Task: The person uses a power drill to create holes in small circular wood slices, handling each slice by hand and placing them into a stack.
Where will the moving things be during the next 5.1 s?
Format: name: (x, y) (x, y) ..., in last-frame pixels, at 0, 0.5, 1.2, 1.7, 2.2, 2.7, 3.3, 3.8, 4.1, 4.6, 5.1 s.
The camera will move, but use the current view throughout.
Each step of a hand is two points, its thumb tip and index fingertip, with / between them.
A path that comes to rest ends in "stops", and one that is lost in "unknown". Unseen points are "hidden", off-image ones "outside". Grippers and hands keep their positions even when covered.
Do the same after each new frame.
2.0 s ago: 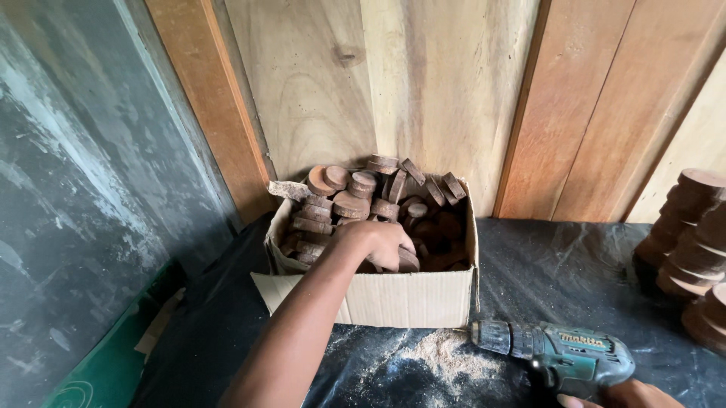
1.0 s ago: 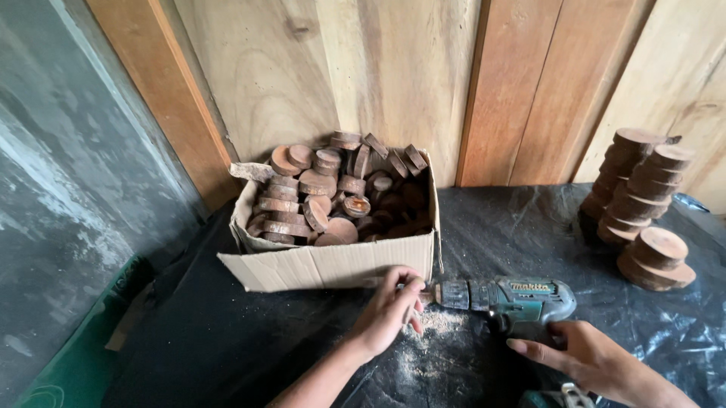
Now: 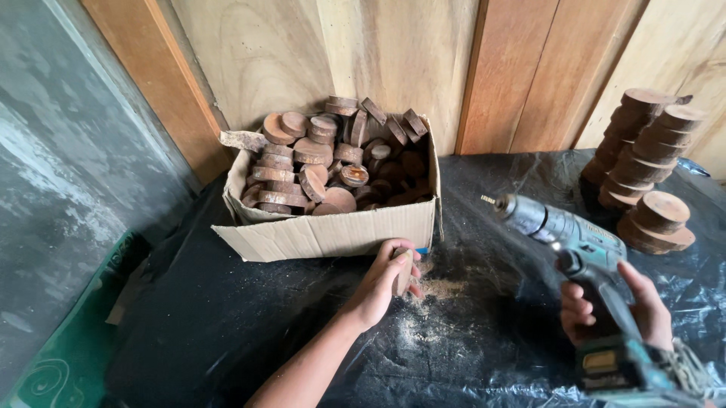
teal Makita cordless drill: (588, 272) (577, 254) (547, 269) (526, 275) (522, 278) stops
right hand: (619, 261)/(570, 264) (613, 249)/(545, 244) (544, 284)/(516, 281) (519, 293)/(490, 287) (515, 294)/(494, 286) (517, 296)/(485, 292) (515, 302)/(492, 291) stops

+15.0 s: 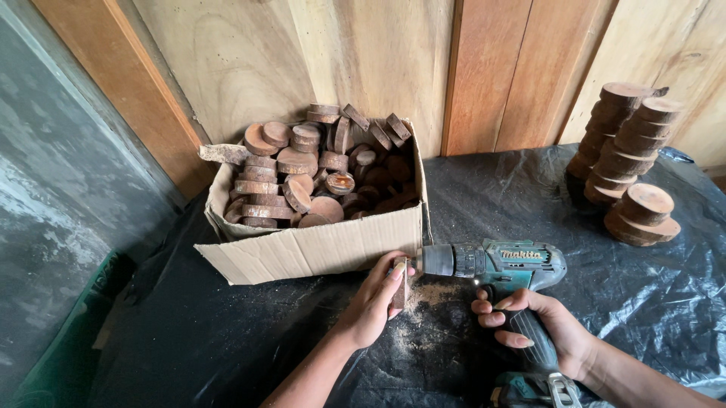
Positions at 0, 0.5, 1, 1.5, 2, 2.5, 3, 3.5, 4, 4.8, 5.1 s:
left hand: (399, 269)/(415, 265) (400, 269)/(416, 264) (400, 269)/(416, 264) (401, 270)/(417, 265) (403, 271)/(416, 265) (412, 279)/(417, 271) stops

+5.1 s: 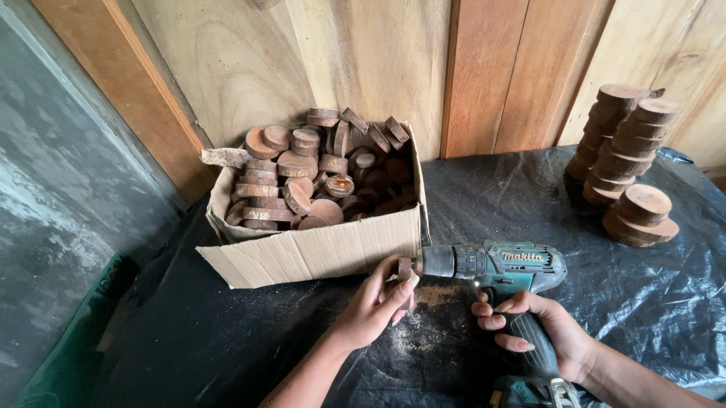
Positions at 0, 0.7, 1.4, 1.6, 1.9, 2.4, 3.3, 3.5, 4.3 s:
left hand: (412, 285)/(419, 270) (412, 287)/(417, 268) (412, 287)/(418, 268) (411, 282)/(418, 271) (410, 280)/(416, 272) (405, 278)/(414, 273) (401, 273)/(408, 271) (401, 272)/(409, 270) (396, 270)/(403, 268)

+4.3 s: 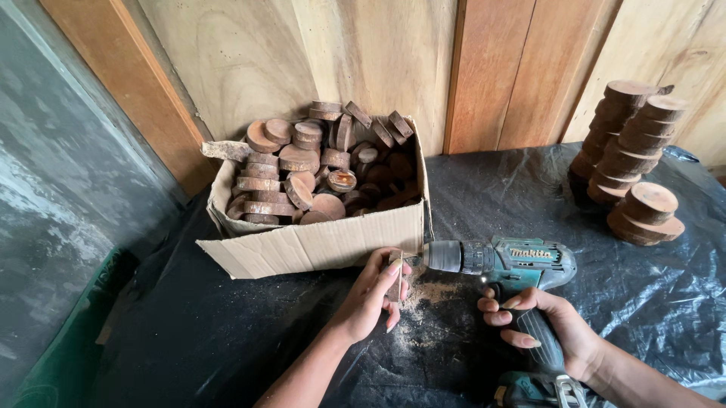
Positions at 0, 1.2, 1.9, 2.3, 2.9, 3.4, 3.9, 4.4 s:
small round wood slice: (395, 278) (404, 278) stops
left hand: (398, 266)/(406, 264) (407, 278)/(414, 259) (410, 282)/(415, 257) (411, 282)/(416, 258) (412, 284)/(416, 258) (414, 287)/(418, 260) (415, 289)/(418, 260) (412, 278)/(419, 266)

